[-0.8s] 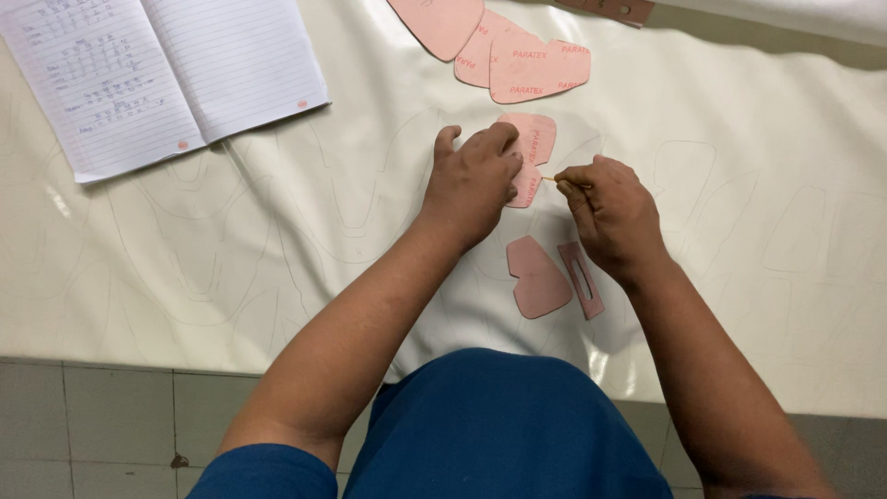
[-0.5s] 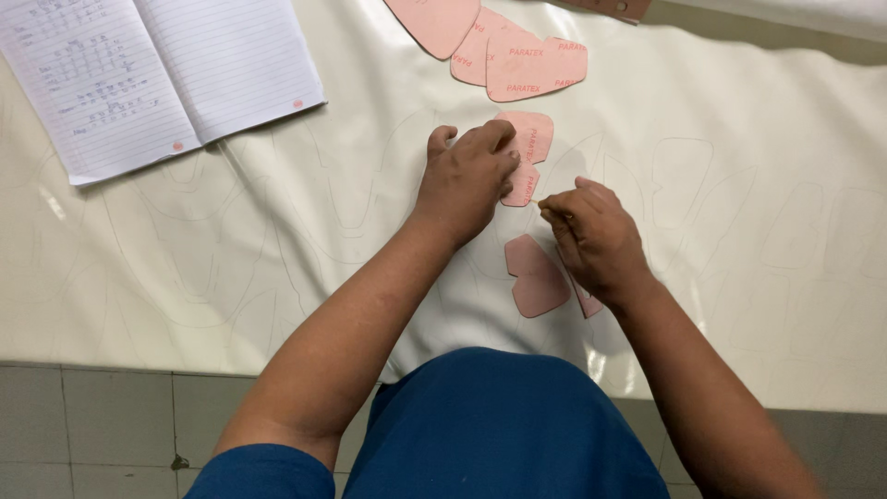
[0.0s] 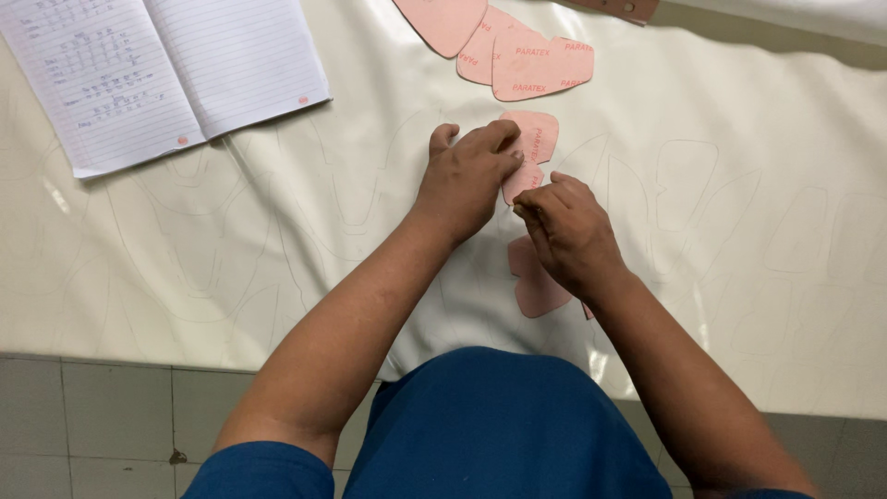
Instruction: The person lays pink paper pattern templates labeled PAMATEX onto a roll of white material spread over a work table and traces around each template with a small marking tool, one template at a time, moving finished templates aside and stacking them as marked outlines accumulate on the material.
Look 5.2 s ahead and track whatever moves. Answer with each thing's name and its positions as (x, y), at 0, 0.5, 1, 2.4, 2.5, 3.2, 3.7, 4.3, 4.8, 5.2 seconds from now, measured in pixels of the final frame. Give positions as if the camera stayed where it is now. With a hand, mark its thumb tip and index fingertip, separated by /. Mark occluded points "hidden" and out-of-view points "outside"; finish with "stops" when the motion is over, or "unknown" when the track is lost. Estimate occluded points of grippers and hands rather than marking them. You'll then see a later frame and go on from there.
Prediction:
pink notched PAMATEX template: (529, 157) (529, 153) (525, 151) (518, 152) (513, 151) (469, 217) (488, 285) (528, 279) (519, 281) (405, 175)
small yellow marking tool: (516, 208) (508, 182) (519, 161) hidden hidden (652, 296) (519, 292) (555, 291) (546, 287) (511, 256)
open lined notebook: (170, 58) (170, 58) (170, 58) (170, 58) (170, 58) (170, 58) (170, 58) (168, 37) outside outside
left hand: (501, 169)/(516, 164) (506, 164)/(512, 167) (525, 225)/(529, 202) (516, 206)/(505, 151) (513, 205)/(500, 155) (465, 220)/(475, 169) (457, 282)/(444, 241) (224, 163)/(193, 113) (125, 105)/(72, 40) (340, 185)/(355, 140)
right hand: (520, 209)/(522, 203) (514, 185)/(516, 179) (508, 174)/(512, 173) (633, 303)/(653, 286) (636, 299)/(654, 284) (643, 293)/(661, 278) (498, 299)/(500, 273) (532, 287)/(553, 277) (522, 287)/(538, 279) (375, 219)/(396, 192)

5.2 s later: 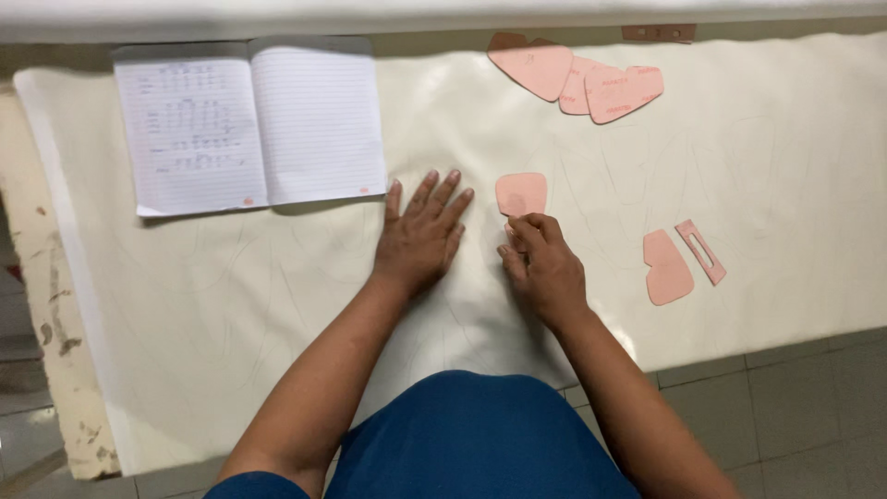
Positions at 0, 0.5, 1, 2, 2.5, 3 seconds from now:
pink notched PAMATEX template: (523, 207) (493, 169) (486, 170) (486, 176) stops
small yellow marking tool: (615, 253) (569, 228) (520, 200) (523, 197) (536, 198) (529, 201)
left hand: (461, 231)/(467, 190) (448, 198)/(450, 166) (471, 204)/(464, 159) (457, 190)/(466, 167) (477, 212)/(464, 170) (478, 213)/(464, 170)
right hand: (505, 250)/(515, 223) (505, 208)/(518, 184) (522, 209)/(510, 186) (504, 209)/(510, 175) (527, 205)/(523, 177) (517, 210)/(516, 180)

